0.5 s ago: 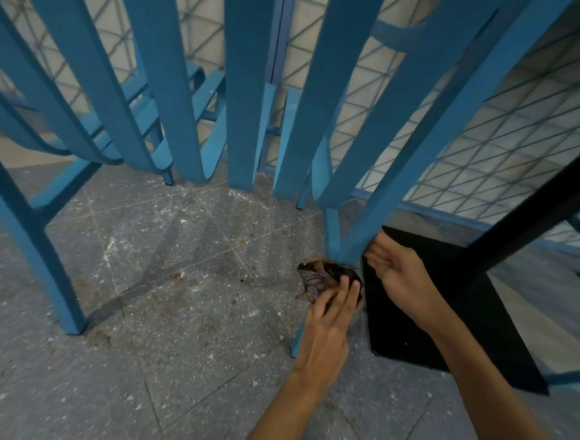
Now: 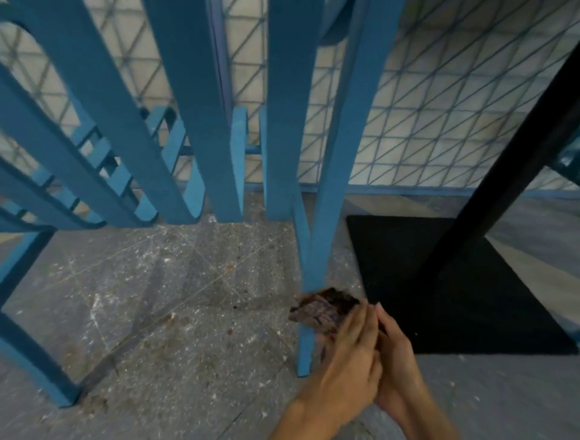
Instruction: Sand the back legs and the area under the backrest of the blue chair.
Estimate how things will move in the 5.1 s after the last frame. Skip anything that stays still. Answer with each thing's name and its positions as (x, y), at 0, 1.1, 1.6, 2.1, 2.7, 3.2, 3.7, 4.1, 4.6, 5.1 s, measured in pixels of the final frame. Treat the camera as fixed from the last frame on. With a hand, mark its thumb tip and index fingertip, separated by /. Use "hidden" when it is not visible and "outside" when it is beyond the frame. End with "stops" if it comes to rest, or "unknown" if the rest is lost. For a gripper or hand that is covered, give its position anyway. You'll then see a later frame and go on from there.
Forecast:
worn brown and black sandpaper: (326, 311) (312, 289) (311, 193) (298, 220) (163, 300) (279, 289) (221, 299) (195, 329) (199, 326) (240, 395)
blue slatted armchair: (213, 145) (213, 145) (213, 145) (180, 132) (165, 145) (170, 161) (165, 163) (179, 168) (203, 162) (205, 170)
left hand: (374, 345)/(374, 300) (287, 297)/(295, 297) (177, 239)/(187, 236) (115, 201)/(125, 203) (7, 204)/(22, 198) (75, 265)/outside (29, 259)/outside outside outside (37, 276)/(7, 275)
right hand: (369, 306)/(340, 308) (313, 293)/(314, 269) (324, 158)/(301, 163) (303, 179)/(300, 193) (187, 240)/(173, 247) (285, 234)/(298, 252) (213, 262)/(239, 263) (191, 292)/(217, 294) (204, 277)/(226, 287) (233, 371)/(237, 359)

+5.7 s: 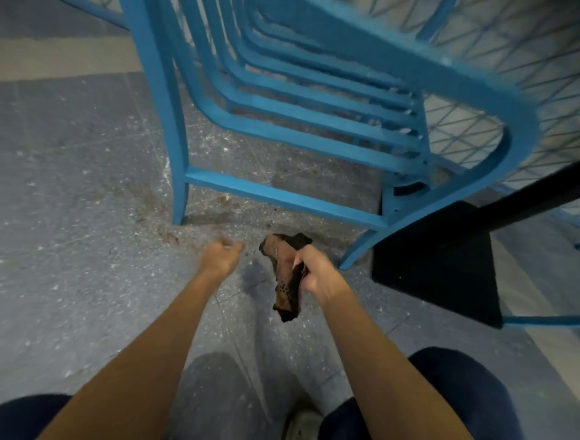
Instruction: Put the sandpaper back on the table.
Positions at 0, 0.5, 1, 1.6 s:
worn brown and black sandpaper: (286, 272) (330, 229) hidden outside
left hand: (242, 241)/(234, 247) (290, 163)/(297, 205) unknown
right hand: (296, 263)/(289, 258) (342, 220)/(328, 206) unknown

